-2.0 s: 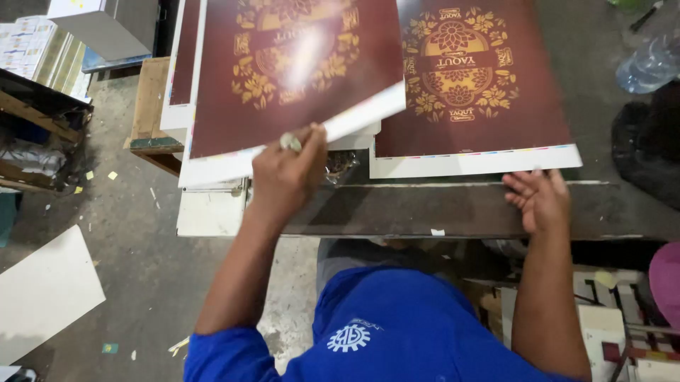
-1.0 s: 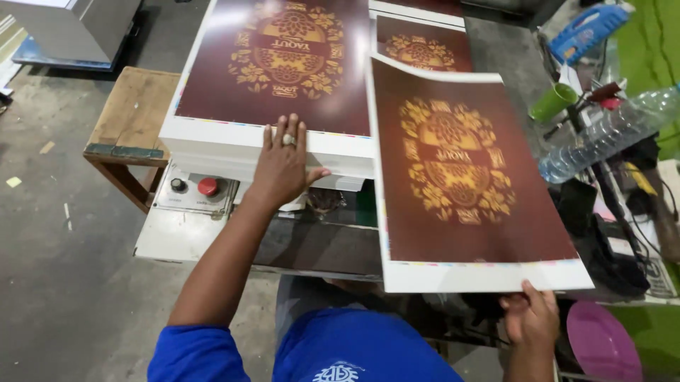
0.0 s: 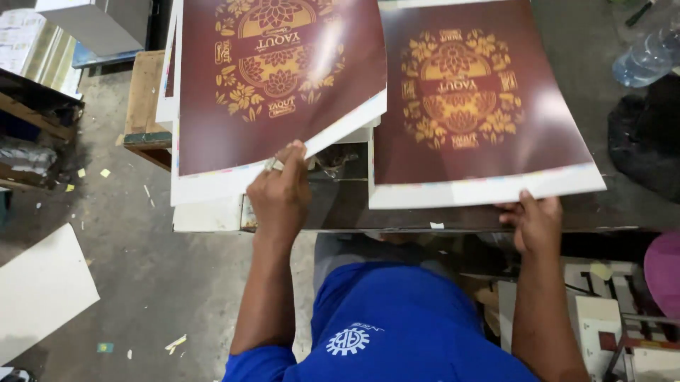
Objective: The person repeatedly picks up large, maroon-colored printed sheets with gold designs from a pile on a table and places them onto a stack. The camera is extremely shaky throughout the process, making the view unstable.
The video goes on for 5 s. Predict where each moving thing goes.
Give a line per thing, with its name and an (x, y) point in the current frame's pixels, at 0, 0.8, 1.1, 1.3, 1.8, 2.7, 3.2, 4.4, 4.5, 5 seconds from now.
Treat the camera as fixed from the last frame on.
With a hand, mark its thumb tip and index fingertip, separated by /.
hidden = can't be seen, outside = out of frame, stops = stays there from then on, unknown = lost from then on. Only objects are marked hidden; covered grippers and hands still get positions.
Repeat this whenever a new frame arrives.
maroon sheet with gold design: (457, 87) outside outside outside hidden hidden hidden hidden hidden hidden
maroon sheet with gold design: (278, 48) (357, 40) (453, 50) (474, 84) (452, 86) (497, 14) (497, 14) hidden hidden hidden
maroon sheet with gold design: outside outside outside outside (266, 5) (366, 52) (458, 102) (483, 23) (483, 23) hidden
maroon sheet with gold design: hidden hidden hidden hidden hidden (212, 17) outside (354, 56) (363, 58) (457, 90)
maroon sheet with gold design: hidden hidden hidden hidden hidden hidden hidden (206, 23) (206, 23) outside
left hand: (302, 157)/(299, 144) (419, 207)/(414, 176) (340, 126)/(313, 88) (322, 119)/(283, 76) (296, 89)/(283, 91) (375, 152)/(362, 128) (289, 106)/(271, 78) (416, 200)/(409, 175) (424, 207)/(416, 175) (308, 114)/(294, 76)
right hand: (523, 191)/(526, 181) (421, 192)/(413, 174) (521, 192)/(529, 178) (539, 213)/(544, 199) (502, 189)/(508, 179) (476, 180)/(479, 164) (556, 230)/(566, 211) (436, 199)/(433, 177) (444, 186)/(437, 173) (547, 222)/(552, 208)

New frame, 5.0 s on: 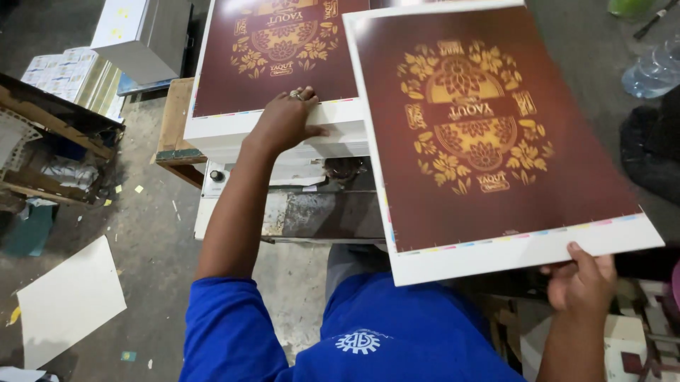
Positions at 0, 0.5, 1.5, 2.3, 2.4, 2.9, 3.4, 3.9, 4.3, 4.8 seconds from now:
maroon sheet with gold design: (471, 111) (486, 138) outside outside outside hidden hidden hidden hidden hidden
maroon sheet with gold design: (282, 27) (289, 48) (305, 103) (470, 121) (472, 131) (483, 106) (493, 27) (493, 27) hidden hidden
maroon sheet with gold design: hidden (354, 84) (354, 84) (282, 24) (284, 28) (302, 50) (330, 70) (405, 96) (494, 113) (472, 113)
maroon sheet with gold design: hidden hidden hidden hidden hidden hidden (216, 67) (216, 67) (289, 26) (312, 56)
left hand: (328, 135)/(316, 100) (298, 96)/(295, 97) (412, 219)/(402, 202) (331, 129)/(318, 104) (328, 126)/(317, 110) (319, 126)/(319, 120) (391, 193)/(384, 180) (351, 143)/(348, 129) (332, 127)/(318, 104) (327, 122)/(326, 112)
right hand: (572, 245)/(578, 231) (566, 267)/(575, 249) (448, 217)/(445, 197) (576, 255)/(583, 242) (576, 259)/(583, 244) (542, 214)/(552, 201) (474, 201)/(476, 185) (529, 211)/(530, 205) (589, 259)/(594, 252) (549, 221)/(555, 209)

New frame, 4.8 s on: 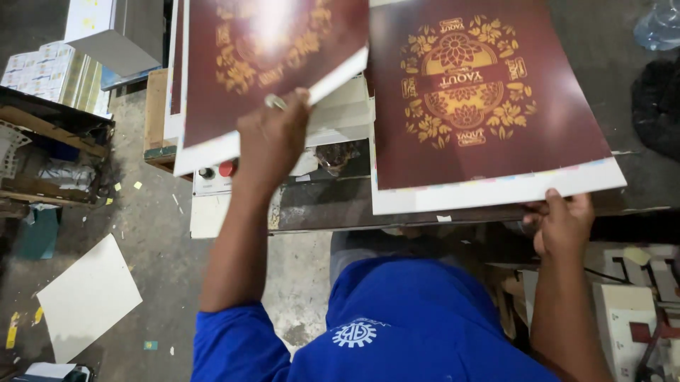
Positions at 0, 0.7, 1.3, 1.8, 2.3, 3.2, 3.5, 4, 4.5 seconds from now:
maroon sheet with gold design: (464, 80) (472, 7) (472, 7) hidden hidden hidden hidden hidden hidden
maroon sheet with gold design: (276, 34) (317, 78) (454, 111) (448, 111) outside outside outside hidden hidden
maroon sheet with gold design: hidden (191, 48) outside (238, 11) (256, 71) (426, 102) (465, 98) (453, 117) (436, 38)
maroon sheet with gold design: hidden hidden hidden (317, 43) (317, 43) (317, 43) outside (241, 29) (222, 26)
left hand: (305, 105)/(303, 95) (433, 224)/(423, 189) (305, 111)/(293, 81) (251, 86)/(251, 86) (304, 170)/(301, 167) (310, 142)/(281, 105) (290, 109)/(271, 91) (288, 121)/(281, 120) (286, 126)/(278, 122)
right hand: (551, 188)/(557, 175) (452, 195)/(442, 187) (590, 230)/(595, 220) (563, 233)/(568, 222) (553, 170)/(541, 167) (551, 229)/(555, 223) (596, 233)/(603, 220) (560, 229)/(569, 212) (538, 136)/(534, 127)

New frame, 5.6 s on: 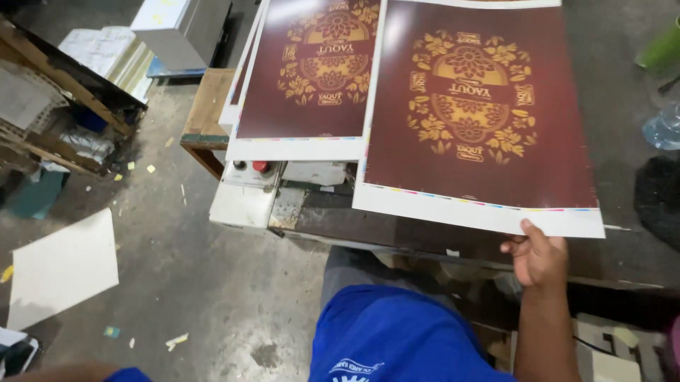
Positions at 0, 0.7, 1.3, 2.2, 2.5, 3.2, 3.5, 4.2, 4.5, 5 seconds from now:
maroon sheet with gold design: (470, 90) (532, 172) (494, 87) (569, 10) (569, 10) hidden hidden hidden hidden hidden
maroon sheet with gold design: (322, 51) (322, 51) (348, 47) (494, 23) (539, 105) (508, 50) outside outside outside hidden
maroon sheet with gold design: hidden hidden hidden outside outside outside outside (529, 123) (504, 178) (496, 79)
maroon sheet with gold design: hidden hidden hidden hidden hidden hidden (255, 60) (255, 60) (344, 38) (340, 21)
left hand: (318, 193)/(306, 154) (379, 144)/(373, 81) (346, 164)/(347, 138) (459, 198)/(452, 157) (367, 151)/(350, 96) (336, 105)/(334, 107) (368, 135)/(373, 110) (354, 125)/(329, 78) (347, 140)/(331, 121) (338, 119)/(323, 119)
right hand: (526, 223)/(531, 207) (583, 306)/(596, 291) (544, 176)/(543, 170) (500, 178)/(497, 173) (592, 257)/(600, 249) (536, 150)/(531, 149) (487, 175)/(486, 159) (604, 273)/(617, 261) (592, 299)/(603, 286) (553, 168)/(549, 167)

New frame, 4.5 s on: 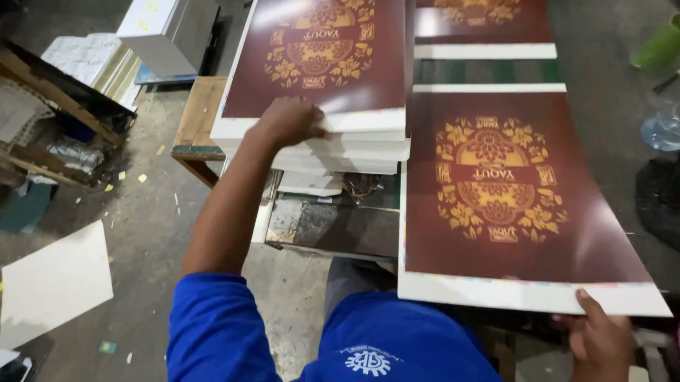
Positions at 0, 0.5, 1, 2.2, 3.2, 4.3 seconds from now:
maroon sheet with gold design: (494, 175) (486, 69) (520, 42) hidden hidden hidden
maroon sheet with gold design: (319, 36) (313, 18) (362, 26) (493, 123) outside hidden
maroon sheet with gold design: hidden hidden (244, 66) (325, 59) (455, 123) (498, 137)
maroon sheet with gold design: hidden hidden hidden hidden (300, 35) (321, 55)
left hand: (331, 141)/(313, 121) (319, 121)/(303, 121) (369, 149)/(378, 126) (317, 147)/(313, 139) (350, 159)/(338, 130) (331, 147)/(324, 138)
right hand: (583, 292)/(594, 278) (545, 159)/(541, 157) (453, 203)/(449, 181) (542, 234)/(548, 223) (557, 261)/(566, 243) (555, 259)/(568, 246)

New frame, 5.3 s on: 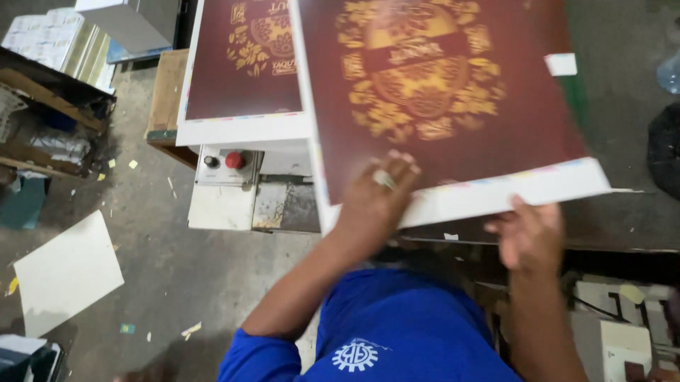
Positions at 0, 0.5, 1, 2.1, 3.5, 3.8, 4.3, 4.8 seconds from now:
maroon sheet with gold design: (416, 55) (516, 119) (484, 87) hidden hidden hidden hidden hidden
maroon sheet with gold design: (253, 40) (294, 19) (295, 17) (500, 95) (496, 17) (496, 17) (496, 17) hidden
maroon sheet with gold design: hidden hidden hidden (288, 47) (294, 17) (382, 52) (521, 105) (499, 120)
maroon sheet with gold design: hidden hidden hidden hidden (200, 89) (200, 89) (286, 13) (290, 27)
left hand: (417, 198)/(414, 168) (313, 108)/(313, 86) (309, 133)/(309, 107) (340, 146)/(316, 95) (321, 134)/(316, 106) (421, 221)/(417, 187) (326, 137)/(313, 103) (318, 146)/(315, 117)
right hand: (515, 197)/(521, 178) (596, 268)/(605, 253) (549, 198)/(555, 188) (610, 268)/(618, 253) (473, 208)/(471, 185) (450, 202)/(444, 189) (603, 263)/(604, 255) (565, 256)/(568, 244)

